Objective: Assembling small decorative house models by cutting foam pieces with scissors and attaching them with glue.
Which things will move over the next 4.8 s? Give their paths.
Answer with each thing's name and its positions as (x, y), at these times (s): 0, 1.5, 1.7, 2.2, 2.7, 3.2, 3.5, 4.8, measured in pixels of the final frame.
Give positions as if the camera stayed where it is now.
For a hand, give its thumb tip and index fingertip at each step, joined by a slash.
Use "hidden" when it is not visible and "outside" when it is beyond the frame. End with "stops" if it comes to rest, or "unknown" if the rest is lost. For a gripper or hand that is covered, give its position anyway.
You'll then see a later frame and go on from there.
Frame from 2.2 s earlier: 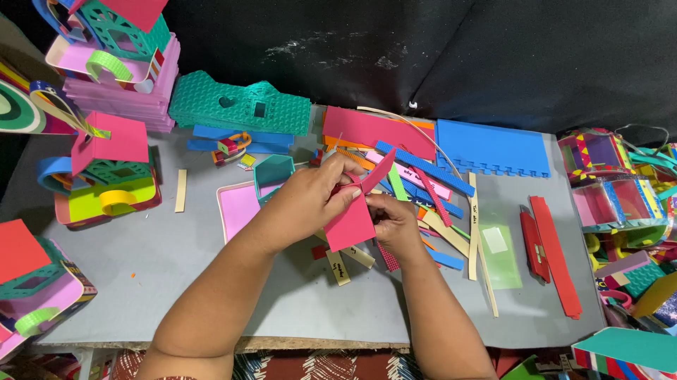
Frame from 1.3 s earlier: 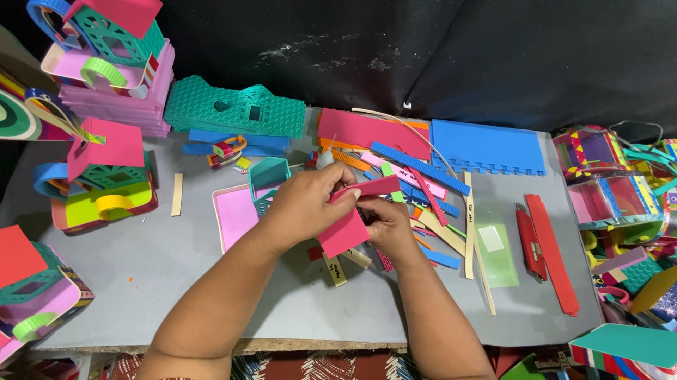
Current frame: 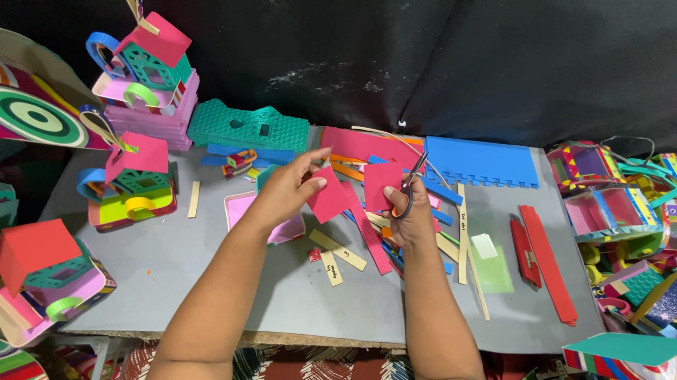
black scissors with orange-trimmed handles: (408, 185) (377, 199) (369, 199) (364, 202) (360, 203) (359, 207) (358, 207) (386, 198)
pinkish-red foam square: (327, 196) (356, 203) (352, 200) (346, 203) (344, 205) (345, 207) (346, 206) (351, 204)
pinkish-red foam square: (383, 186) (361, 201) (357, 197) (352, 199) (349, 201) (349, 202) (349, 202) hidden
left hand: (325, 185)/(330, 154) (353, 205)/(352, 193) (349, 202)/(348, 191) (346, 196)/(347, 183) (342, 199)/(344, 185) (342, 201)/(344, 185) (347, 202)/(347, 185) (338, 191)/(340, 190)
right hand: (383, 188)/(398, 177) (349, 214)/(358, 191) (347, 220)/(354, 193) (340, 222)/(346, 199) (337, 225)/(341, 201) (338, 225)/(340, 199) (337, 224)/(342, 203) (361, 204)/(373, 188)

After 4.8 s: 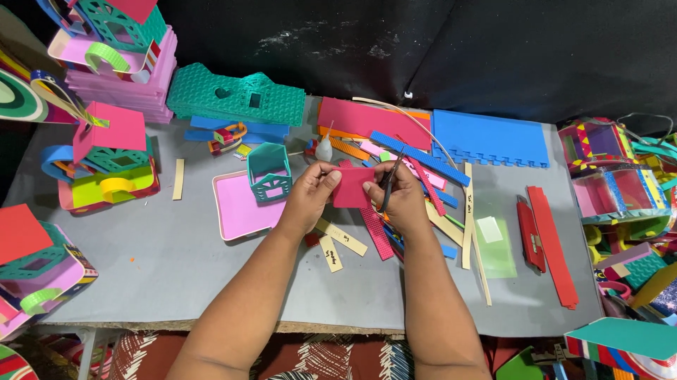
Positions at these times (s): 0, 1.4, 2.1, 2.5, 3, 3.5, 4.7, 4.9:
black scissors with orange-trimmed handles: (390, 180) (402, 177) (396, 181) (405, 177) (401, 177) (394, 180) (404, 177) (393, 180)
pinkish-red foam square: (352, 187) (335, 176) (357, 188) (363, 179) (361, 178) (353, 183) (347, 170) (347, 171)
left hand: (338, 172)/(340, 171) (341, 174)/(335, 163) (355, 197)/(361, 191) (345, 179)/(346, 157) (344, 181)/(339, 151) (332, 170)/(336, 160) (341, 171)/(332, 165) (340, 171)/(332, 165)
right hand: (363, 187)/(376, 169) (376, 176)/(382, 162) (364, 194)/(373, 176) (371, 184)/(386, 169) (369, 183)/(383, 169) (362, 189)/(375, 173) (376, 177)/(385, 163) (364, 187)/(376, 170)

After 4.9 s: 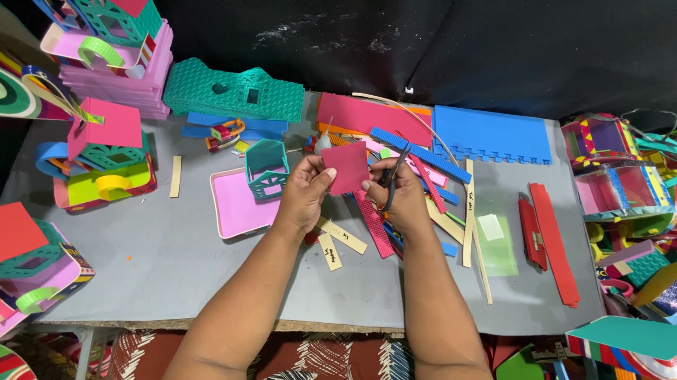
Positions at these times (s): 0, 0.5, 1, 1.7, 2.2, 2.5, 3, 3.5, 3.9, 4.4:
black scissors with orange-trimmed handles: (392, 176) (391, 177) (409, 169) (409, 173) (403, 173) (403, 174) (400, 176) (405, 174) (416, 169) (411, 171)
pinkish-red foam square: (346, 168) (343, 170) (350, 175) (362, 174) (360, 176) (360, 176) (357, 177) (364, 183) (373, 174) (364, 174)
left hand: (339, 168)/(331, 161) (346, 175)/(342, 160) (351, 180)/(347, 171) (332, 171)/(338, 153) (348, 181)/(344, 150) (349, 181)/(345, 149) (348, 177)/(342, 148) (359, 188)/(348, 153) (357, 187)/(350, 158) (345, 176)/(336, 155)
right hand: (363, 184)/(376, 166) (364, 184)/(375, 166) (380, 169)/(391, 157) (377, 182)/(391, 163) (373, 181)/(382, 164) (376, 181)/(384, 165) (372, 181)/(381, 164) (373, 172)/(389, 159) (389, 165)/(404, 161) (383, 171)/(395, 168)

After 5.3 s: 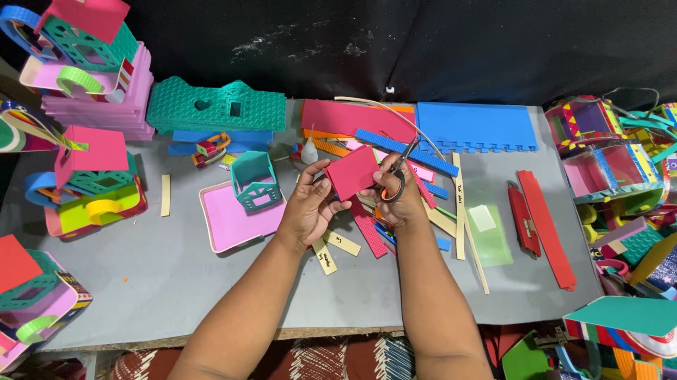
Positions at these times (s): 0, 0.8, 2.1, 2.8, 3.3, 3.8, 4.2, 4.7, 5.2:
black scissors with orange-trimmed handles: (397, 169) (437, 155) (421, 159) (422, 157) (405, 165) (421, 159) (400, 168) (398, 170) (380, 179)
pinkish-red foam square: (352, 173) (347, 171) (329, 178) (330, 181) (329, 180) (327, 185) (325, 179) (311, 174) (311, 172)
pinkish-red foam square: hidden (409, 159) (383, 171) (382, 155) (369, 161) (361, 180) (358, 174) (335, 171) (339, 176)
left hand: (328, 181)/(327, 162) (337, 176)/(322, 155) (335, 168)/(333, 162) (337, 173)/(341, 167) (341, 175)/(339, 163) (347, 183)/(341, 170) (312, 162)/(335, 158) (335, 175)/(330, 158) (317, 160)/(335, 159)
right hand: (370, 172)/(380, 168) (419, 143)/(424, 145) (398, 161)/(404, 148) (395, 156)/(405, 141) (380, 166)/(388, 150) (399, 155)/(404, 147) (368, 177)/(378, 162) (372, 173)/(372, 159) (353, 184)/(359, 162)

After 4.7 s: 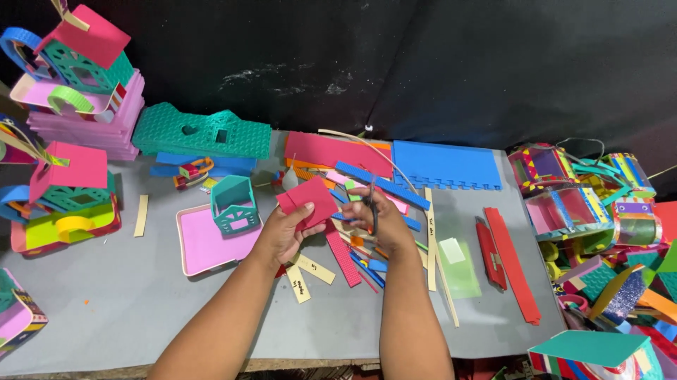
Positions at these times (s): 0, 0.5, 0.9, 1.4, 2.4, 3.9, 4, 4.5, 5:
black scissors with orange-trimmed handles: (372, 203) (355, 210) (353, 205) (356, 204) (367, 196) (351, 211) (347, 212) (334, 231) (333, 231)
pinkish-red foam square: (290, 204) (290, 202) (292, 202) (291, 205) (312, 220) (308, 214) (298, 213) stops
pinkish-red foam square: (313, 202) (317, 206) (318, 199) (318, 205) (335, 195) (312, 205) (300, 204) (294, 199) (296, 200)
left hand: (313, 205)/(309, 190) (296, 190)/(314, 191) (301, 193)/(310, 185) (314, 215)/(313, 192) (320, 208)/(319, 191) (322, 210)/(310, 192) (309, 202)/(298, 189) (300, 196)/(289, 185) (301, 198)/(293, 183)
right hand: (348, 205)/(349, 192) (330, 214)/(337, 194) (327, 210)/(337, 196) (331, 206)/(339, 193) (335, 195)/(348, 186) (321, 218)/(332, 199) (319, 219)/(326, 198) (315, 248)/(314, 211) (312, 248)/(311, 220)

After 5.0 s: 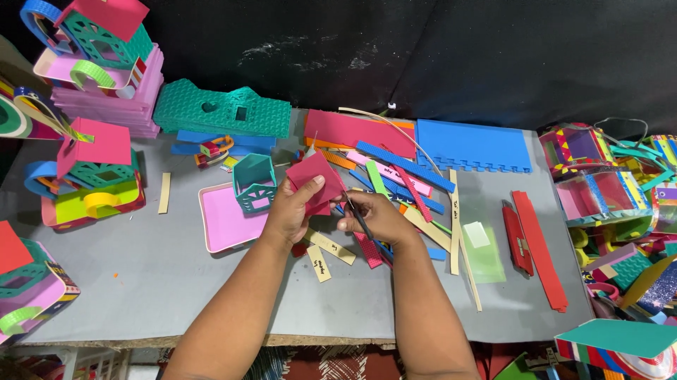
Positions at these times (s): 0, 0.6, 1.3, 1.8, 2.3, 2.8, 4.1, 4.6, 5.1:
pinkish-red foam square: (316, 190) (316, 190) (317, 192) (318, 193) (319, 194) (322, 195) (324, 197) stops
pinkish-red foam square: (316, 180) (316, 180) (316, 183) (318, 184) (320, 185) (323, 189) (326, 191) (327, 192) (333, 197)
left hand: (322, 178)/(313, 163) (323, 177)/(315, 162) (323, 181)/(316, 165) (328, 183)/(321, 167) (330, 184)/(323, 167) (333, 187)/(325, 171) (335, 190)/(328, 176) (338, 191)/(331, 176) (332, 183)/(324, 181)
right hand: (333, 229)/(331, 201) (331, 229)/(333, 207) (332, 230)/(336, 210) (334, 228)/(338, 206) (333, 228)/(339, 206) (337, 230)/(345, 201) stops

